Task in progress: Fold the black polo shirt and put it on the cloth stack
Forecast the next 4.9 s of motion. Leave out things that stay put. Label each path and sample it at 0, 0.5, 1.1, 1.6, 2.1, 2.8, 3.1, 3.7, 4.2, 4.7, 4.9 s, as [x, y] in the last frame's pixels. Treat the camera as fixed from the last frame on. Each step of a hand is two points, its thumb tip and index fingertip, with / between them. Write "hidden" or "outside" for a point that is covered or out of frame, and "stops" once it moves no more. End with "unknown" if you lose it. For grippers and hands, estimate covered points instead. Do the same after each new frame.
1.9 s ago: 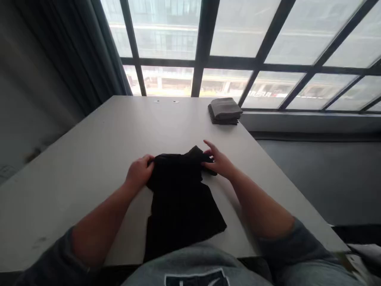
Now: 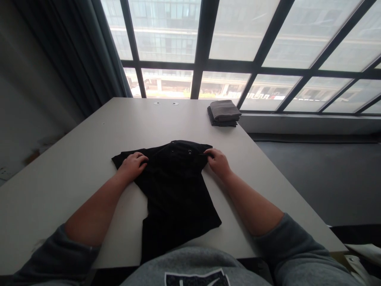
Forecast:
black polo shirt: [176, 193] [180, 198] [182, 199] [180, 191] [180, 194] [178, 185] [178, 183] [177, 178] stops
left hand: [146, 163]/[149, 160] [144, 176]/[145, 180] [163, 171]/[163, 170] [155, 157]/[157, 151] [163, 162]/[166, 161] [167, 149]/[165, 142] [167, 144]/[165, 137] [155, 141]/[152, 137] [134, 158]/[133, 151] [132, 156]/[126, 157] [138, 151]/[134, 147]
right hand: [210, 156]/[204, 154] [240, 168]/[234, 171] [210, 164]/[206, 163] [210, 150]/[208, 140] [202, 161]/[199, 163] [194, 149]/[193, 142] [195, 143]/[194, 137] [205, 142]/[203, 139] [214, 152]/[211, 145] [217, 153]/[218, 146] [219, 152]/[219, 146]

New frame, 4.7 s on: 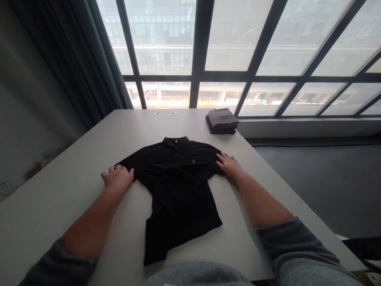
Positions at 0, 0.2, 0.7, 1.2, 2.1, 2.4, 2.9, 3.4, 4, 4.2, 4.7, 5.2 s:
black polo shirt: [179, 190] [179, 190] [179, 189] [179, 189] [180, 187] [178, 180] [178, 177] [178, 174] [177, 182] [177, 187] [179, 200] [179, 195]
left hand: [131, 168]/[126, 169] [138, 163]/[133, 159] [148, 162]/[145, 156] [142, 161]/[136, 155] [161, 153]/[160, 147] [161, 148]/[160, 143] [156, 145]/[155, 143] [166, 192]/[172, 185] [149, 232]/[149, 231] [141, 241]/[139, 240] [116, 285]/[113, 281] [164, 174]/[163, 168]
right hand: [217, 162]/[218, 154] [219, 161]/[219, 155] [211, 157]/[214, 151] [217, 158]/[219, 152] unknown

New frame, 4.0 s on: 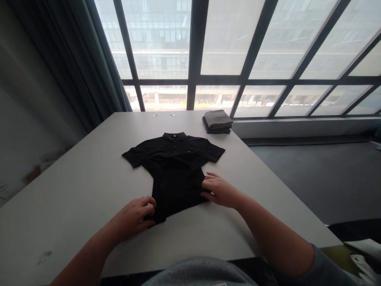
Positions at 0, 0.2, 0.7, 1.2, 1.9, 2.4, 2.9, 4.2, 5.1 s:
black polo shirt: [176, 176] [177, 180] [179, 191] [178, 189] [181, 179] [179, 177] stops
left hand: [151, 222]/[151, 221] [145, 229]/[143, 228] [124, 267]/[120, 264] [164, 170]/[163, 165] [179, 148]/[175, 143] [161, 147]/[155, 143] [136, 151]/[130, 147] [157, 187]/[160, 175] [164, 200]/[170, 184]
right hand: [202, 194]/[204, 195] [209, 206]/[215, 209] [233, 241]/[223, 229] [204, 160]/[205, 156] unknown

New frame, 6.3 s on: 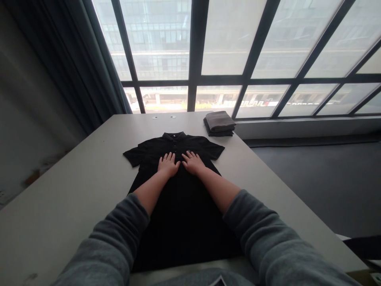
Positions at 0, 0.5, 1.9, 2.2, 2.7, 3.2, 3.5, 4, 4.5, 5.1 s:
left hand: [179, 160]/[175, 153] [164, 155]/[156, 151] [160, 150]/[153, 146] [164, 149]/[159, 142] [166, 151]/[161, 146] [166, 153]/[167, 150] [173, 154]/[169, 149] [175, 159]/[168, 149] [166, 168]/[162, 157] [176, 198]/[180, 182]
right hand: [182, 161]/[183, 154] [187, 156]/[192, 149] [187, 149]/[194, 143] [187, 148]/[193, 143] [186, 150]/[191, 144] [184, 153]/[185, 144] [183, 152]/[183, 147] [180, 161]/[183, 148] [186, 159]/[188, 150] [189, 198]/[180, 182]

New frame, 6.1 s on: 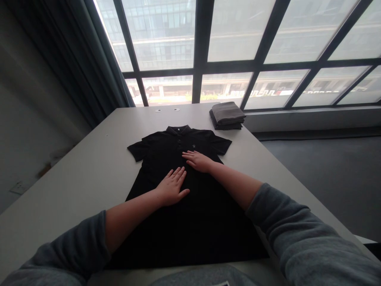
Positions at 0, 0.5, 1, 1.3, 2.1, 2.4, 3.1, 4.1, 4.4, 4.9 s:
left hand: [189, 189]/[188, 172] [184, 164]/[181, 159] [181, 163]/[177, 154] [166, 165]/[161, 156] [172, 183]/[173, 170] [163, 191]/[164, 176] [185, 167]/[183, 157] [162, 223]/[171, 202] [170, 230]/[174, 235] [183, 162]/[179, 154]
right hand: [186, 162]/[180, 156] [188, 156]/[186, 149] [185, 161]/[186, 151] [192, 161]/[194, 151] [176, 186]/[178, 171] [195, 181]/[198, 167] [191, 168]/[192, 157] [201, 205]/[192, 187] [203, 239]/[186, 220] [184, 164]/[184, 154]

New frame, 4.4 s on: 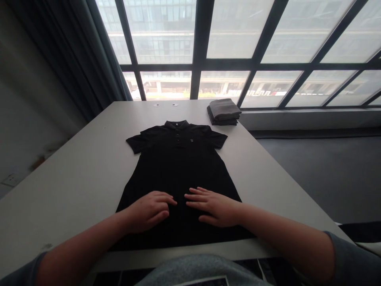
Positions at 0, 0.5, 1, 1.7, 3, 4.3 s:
left hand: [168, 213]/[171, 218] [181, 154]/[177, 147] [183, 199]/[186, 181] [179, 229]/[192, 215] [164, 158]/[158, 150] [142, 166]/[143, 156]
right hand: [199, 220]/[183, 205] [181, 156]/[182, 147] [193, 196]/[185, 177] [205, 226]/[191, 201] [189, 161]/[194, 150] [193, 161]/[197, 151]

